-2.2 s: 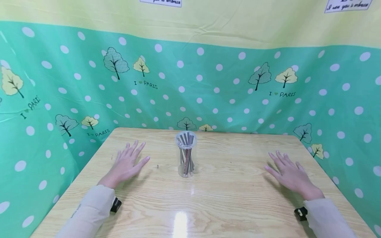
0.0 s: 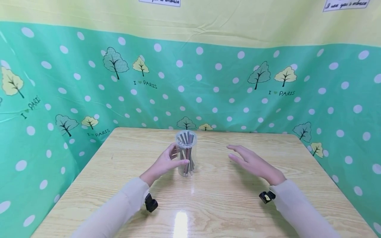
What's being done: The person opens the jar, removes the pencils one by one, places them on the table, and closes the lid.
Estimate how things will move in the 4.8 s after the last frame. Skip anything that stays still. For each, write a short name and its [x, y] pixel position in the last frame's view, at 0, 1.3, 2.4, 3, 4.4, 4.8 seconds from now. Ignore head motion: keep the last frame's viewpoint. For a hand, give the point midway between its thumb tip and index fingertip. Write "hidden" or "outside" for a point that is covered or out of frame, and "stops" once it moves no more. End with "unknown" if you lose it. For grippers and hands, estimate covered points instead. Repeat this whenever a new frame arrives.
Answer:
right hand: [227, 152] [183, 138] [182, 139] [178, 139] stops

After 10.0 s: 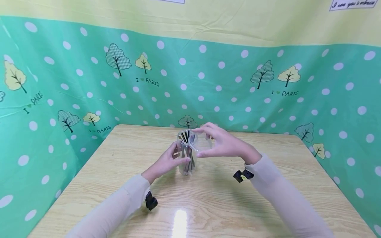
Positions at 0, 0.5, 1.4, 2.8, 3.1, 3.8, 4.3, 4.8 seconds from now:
clear round plastic lid: [201, 141] [206, 156] [207, 178] [201, 183] stops
right hand: [192, 145] [200, 159] [202, 180] [198, 179] [200, 165] [203, 144] [198, 142] [187, 143]

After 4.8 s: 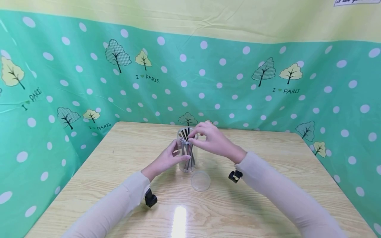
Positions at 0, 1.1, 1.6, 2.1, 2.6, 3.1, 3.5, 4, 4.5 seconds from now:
teal pencil: hidden hidden [185, 153] [186, 150] [190, 140] [196, 127] [203, 120] [220, 114] [230, 132]
right hand: [187, 141] [182, 144] [182, 140] [183, 135] [189, 121] [202, 103] [213, 95] [234, 91] [235, 106]

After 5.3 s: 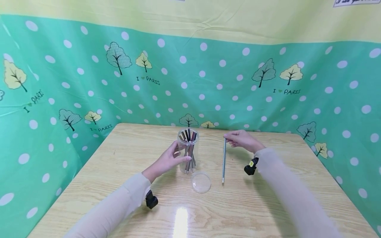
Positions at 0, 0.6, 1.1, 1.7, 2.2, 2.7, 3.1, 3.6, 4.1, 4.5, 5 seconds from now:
right hand: [223, 138] [220, 147] [219, 149] [218, 149] [218, 149] [219, 142] [218, 134] [215, 127] [207, 126] [199, 132] [190, 139]

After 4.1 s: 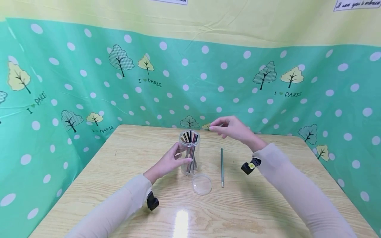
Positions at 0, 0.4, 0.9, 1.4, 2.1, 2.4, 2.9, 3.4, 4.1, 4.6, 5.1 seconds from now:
teal pencil: hidden hidden hidden hidden hidden hidden [188, 156] [188, 154] [191, 145] [194, 139] [197, 130]
right hand: [208, 128] [200, 134] [191, 141] [188, 144] [187, 147] [187, 146] [187, 145] [188, 141] [191, 130] [196, 121] [203, 110]

